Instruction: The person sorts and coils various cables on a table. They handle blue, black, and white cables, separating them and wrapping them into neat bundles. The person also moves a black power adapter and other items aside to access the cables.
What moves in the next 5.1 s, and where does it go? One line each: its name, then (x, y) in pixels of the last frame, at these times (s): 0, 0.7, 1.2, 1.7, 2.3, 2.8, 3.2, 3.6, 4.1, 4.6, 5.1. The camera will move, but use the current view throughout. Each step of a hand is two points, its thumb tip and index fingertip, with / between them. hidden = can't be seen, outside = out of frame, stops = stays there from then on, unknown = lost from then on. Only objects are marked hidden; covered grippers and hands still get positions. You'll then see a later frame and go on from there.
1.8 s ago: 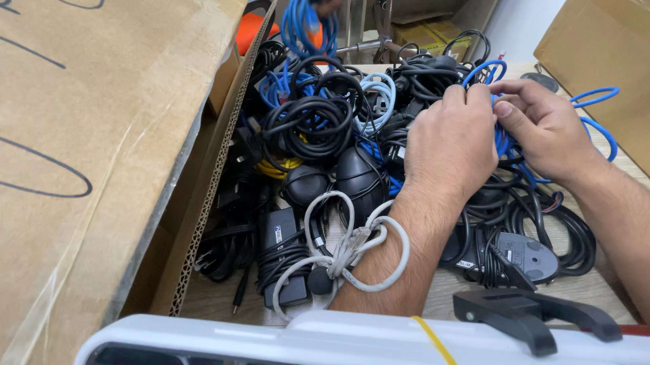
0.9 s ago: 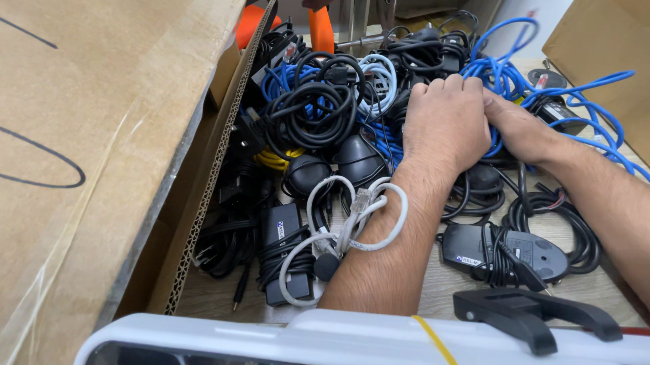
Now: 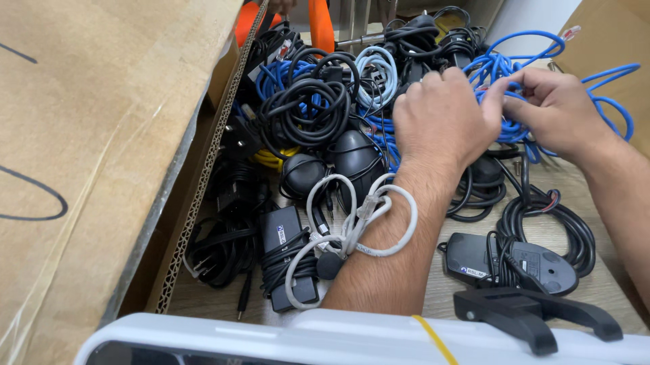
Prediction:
large blue network cable bundle: (503, 112) (486, 120) (506, 117) (514, 122) (507, 116) (512, 102) (514, 102) (505, 111) (479, 107) (464, 106) (472, 103)
light blue coiled cable: (375, 77) (375, 77) (375, 77) (375, 77) (375, 77) (375, 77) (390, 76) (450, 99) (433, 85) (420, 90) (414, 97)
left hand: (501, 90)/(452, 95) (445, 117)/(434, 84) (443, 129)/(434, 81) (449, 139)/(427, 98) (463, 135)/(438, 83) (464, 123)/(456, 91) (421, 120)/(401, 76) (452, 117)/(421, 87) (447, 129)/(412, 56) (428, 116)/(400, 76) (445, 134)/(417, 78)
right hand: (502, 102)/(500, 95) (501, 109)/(502, 101) (519, 104)/(512, 96) (527, 108)/(531, 101) (519, 102)/(511, 91) (531, 96)/(521, 81) (535, 92)/(523, 85) (523, 96)/(510, 83) (486, 99)/(462, 79) (471, 103)/(458, 94) (477, 98)/(471, 84)

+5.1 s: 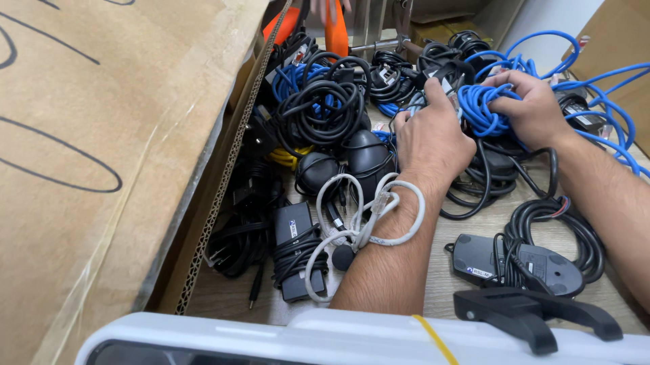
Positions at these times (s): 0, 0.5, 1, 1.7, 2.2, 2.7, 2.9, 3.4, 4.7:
large blue network cable bundle: (484, 108) (502, 119) (506, 123) (537, 129) (571, 105) (533, 134) stops
light blue coiled cable: (427, 101) (421, 100) (435, 110) (471, 108) (488, 85) (472, 95) (484, 105) (504, 120) (497, 115)
left hand: (456, 139)/(429, 83) (459, 135)/(425, 76) (460, 135)/(452, 112) (480, 116)/(461, 93) (486, 92)/(466, 67) (485, 95)/(460, 64) (507, 100)/(486, 80) (513, 87)/(503, 91) (475, 75)/(499, 103)
right hand: (490, 103)/(483, 89) (511, 116)/(501, 95) (511, 114)/(503, 99) (547, 117)/(540, 100) (593, 87)/(591, 70) (563, 110)/(549, 67) (506, 131)/(503, 71) (520, 110)/(521, 88) (540, 84)/(521, 87)

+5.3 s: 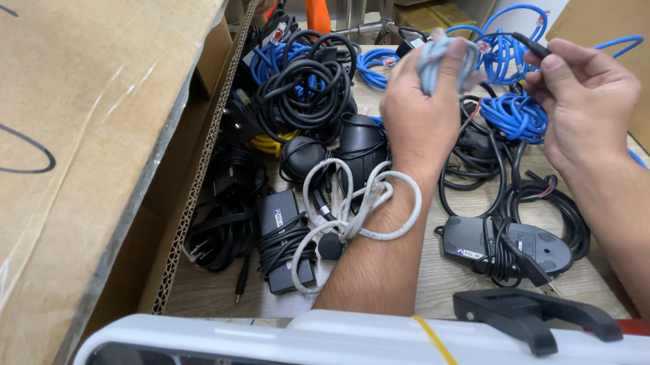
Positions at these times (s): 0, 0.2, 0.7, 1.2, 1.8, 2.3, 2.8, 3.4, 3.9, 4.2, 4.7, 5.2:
large blue network cable bundle: (514, 117) (514, 117) (514, 117) (514, 117) (514, 117) (492, 92) (462, 98) (461, 98) (469, 87) (475, 98) (459, 88) (476, 74)
light blue coiled cable: (447, 64) (437, 59) (492, 77) (627, 45) (605, 77) (550, 99) (573, 114) stops
small blue coiled network cable: (377, 125) (377, 125) (377, 125) (377, 125) (377, 125) (377, 125) (377, 125) hidden hidden hidden (344, 149) (360, 154)
thick black coiled power cord: (304, 93) (304, 93) (304, 93) (304, 93) (304, 93) (304, 93) (304, 93) (311, 82) (318, 72) (323, 78) stops
white looped network cable: (354, 218) (354, 218) (354, 218) (354, 218) (354, 218) (354, 218) (354, 218) (310, 197) (306, 180) (320, 187) (313, 215) (327, 242)
black power adapter wrapped in its cord: (285, 242) (285, 242) (285, 242) (285, 242) (285, 242) (285, 242) (285, 242) (285, 242) (285, 242) (285, 242) (258, 240) (258, 273)
black mouse wrapped in its cord: (363, 147) (363, 147) (363, 147) (363, 147) (363, 147) (363, 147) (363, 147) hidden hidden hidden (332, 185) (339, 194)
round black corded device: (304, 159) (304, 159) (304, 159) (304, 159) (304, 159) (304, 159) (304, 159) (304, 159) (304, 159) (304, 159) (279, 166) (283, 190)
loosely looped black cable: (473, 160) (473, 160) (473, 160) hidden hidden hidden (476, 142) (446, 157) (432, 157) hidden hidden hidden
left hand: (461, 44)/(439, 50) (431, 36)/(443, 47) (504, 50)/(469, 71) (537, 167)/(503, 83) (556, 143)/(541, 59) (508, 143)/(471, 104) (490, 173)/(465, 87) (394, 119)/(336, 44) (400, 127)/(368, 64) (454, 92)/(424, 73) (515, 136)/(476, 120) (523, 118)/(484, 103)
right hand: (549, 53)/(551, 42) (506, 91)/(505, 68) (514, 86)/(513, 52) outside (591, 90)/(607, 62) (538, 115)/(529, 83) (531, 122)/(531, 82) (440, 112)/(431, 81) (419, 139)/(394, 92) (410, 173)/(398, 150) (375, 234)/(329, 174) (385, 185)/(357, 139)

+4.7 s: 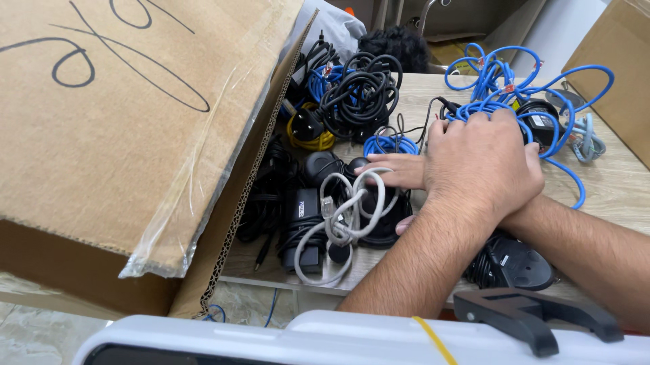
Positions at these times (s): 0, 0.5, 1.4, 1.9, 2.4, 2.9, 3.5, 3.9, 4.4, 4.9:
large blue network cable bundle: (485, 112) (502, 100) (516, 107) (498, 112) (487, 117) (503, 120) (489, 124) (519, 112) stops
small blue coiled network cable: (390, 148) (397, 156) (411, 237) stops
thick black coiled power cord: (360, 97) (360, 97) (360, 97) (360, 97) (360, 97) (362, 99) (392, 135) (417, 155) stops
white looped network cable: (345, 218) (360, 238) (353, 244) (303, 256) (303, 256) (303, 256) (267, 282) hidden hidden hidden
black power adapter wrapped in its cord: (303, 229) (303, 254) hidden hidden hidden hidden hidden hidden hidden hidden
black mouse wrapped in its cord: (368, 188) (374, 196) (370, 216) (330, 220) (313, 212) (313, 212) (313, 212) hidden hidden hidden
round black corded device: (323, 169) (327, 188) (332, 200) (300, 208) (300, 208) (300, 208) (300, 208) (289, 278) hidden hidden
left hand: (536, 154)/(500, 140) (545, 140)/(508, 125) (536, 122)/(501, 115) (421, 149)/(379, 139) (447, 117)/(410, 103) (411, 105)/(389, 71) (423, 162)/(378, 143) (446, 94)/(400, 88) (383, 108)/(345, 88) (398, 87)/(369, 66)
right hand: (402, 238)/(363, 181) (414, 193)/(390, 153) (444, 170)/(431, 147) (470, 132)/(460, 119) (480, 133)/(488, 103) (509, 144)/(513, 124) (452, 144)/(444, 117) (450, 138)/(428, 122) (453, 137)/(452, 112) (445, 148)/(444, 116)

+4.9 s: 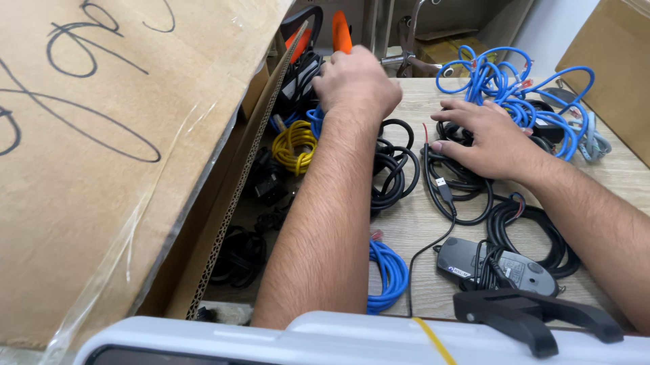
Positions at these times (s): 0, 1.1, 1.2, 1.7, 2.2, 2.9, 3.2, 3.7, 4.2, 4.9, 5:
large blue network cable bundle: (508, 112) (494, 119) (498, 119) (515, 109) (515, 109) (461, 90) (451, 91) (441, 101) (400, 110) (394, 105) (396, 104)
light blue coiled cable: (591, 140) (591, 140) (591, 140) (591, 140) (567, 141) (531, 143) (442, 214) stops
small blue network cable bundle: (316, 120) (400, 72) (417, 62) (435, 126) (342, 97) stops
thick black coiled power cord: (391, 172) (391, 172) (391, 172) (391, 172) (397, 166) (335, 156) (341, 160) (331, 153) (327, 156) (320, 160) (320, 160)
loosely looped black cable: (457, 176) (457, 176) (457, 176) (457, 176) (457, 176) (429, 140) (438, 129) (425, 146) (352, 180) hidden hidden
small black adapter with white label: (546, 125) (546, 125) (546, 125) (546, 125) (546, 125) (506, 111) (482, 114) (482, 121) (435, 140) (443, 143) (444, 144)
left hand: (383, 89)/(353, 68) (414, 76)/(388, 68) (429, 74)/(406, 60) (444, 104)/(409, 92) (400, 201)/(401, 130) (486, 208)/(464, 100) (444, 209)/(442, 130) (399, 161)/(417, 132) (372, 117)/(359, 107) (442, 205)/(440, 143) (451, 196)/(441, 137)
right hand: (436, 150)/(434, 117) (467, 130)/(475, 109) (477, 131)/(487, 111) (439, 195)/(430, 128) (518, 135)/(531, 84) (446, 169)/(452, 103) (500, 130)/(489, 99) (487, 128)/(472, 105) (428, 157)/(422, 117) (472, 252)/(441, 174) (475, 244)/(448, 174)

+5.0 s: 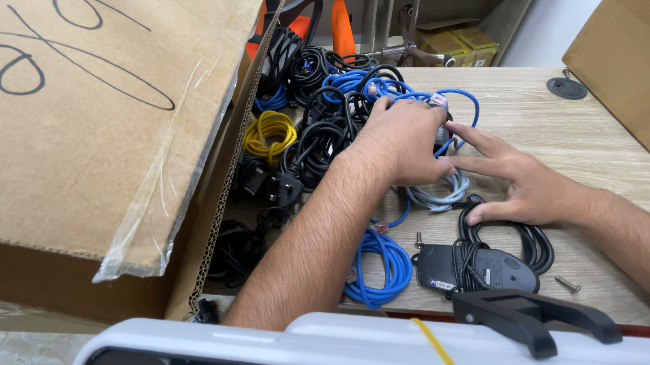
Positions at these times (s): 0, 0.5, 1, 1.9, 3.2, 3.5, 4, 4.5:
gray-bottomed mouse wrapped in its cord: (477, 271) (477, 271) (477, 271) (477, 271) (488, 140) (471, 120) (467, 107) (487, 66)
black coiled cable with red wire ends: (508, 235) (499, 202) (444, 86) (366, 121) (349, 134) (349, 134) (349, 134) hidden
small blue coiled network cable: (378, 268) (378, 268) (378, 268) (378, 268) (378, 268) (378, 268) (357, 262) (390, 158)
small black adapter with white label: (441, 130) hidden hidden (428, 135) stops
left hand: (448, 180)/(438, 124) (473, 203)/(449, 125) (454, 66)/(443, 36) (355, 115)/(358, 88) (402, 273)/(393, 212) (405, 227)/(384, 211) (370, 262)/(361, 214) (368, 111)/(359, 117)
right hand: (471, 226)/(444, 160) (495, 187)/(476, 163) (462, 96)/(447, 72) (482, 283)/(425, 226) (469, 175)/(457, 128) (448, 149)/(450, 109) (445, 134)/(449, 105) (459, 82)/(473, 53)

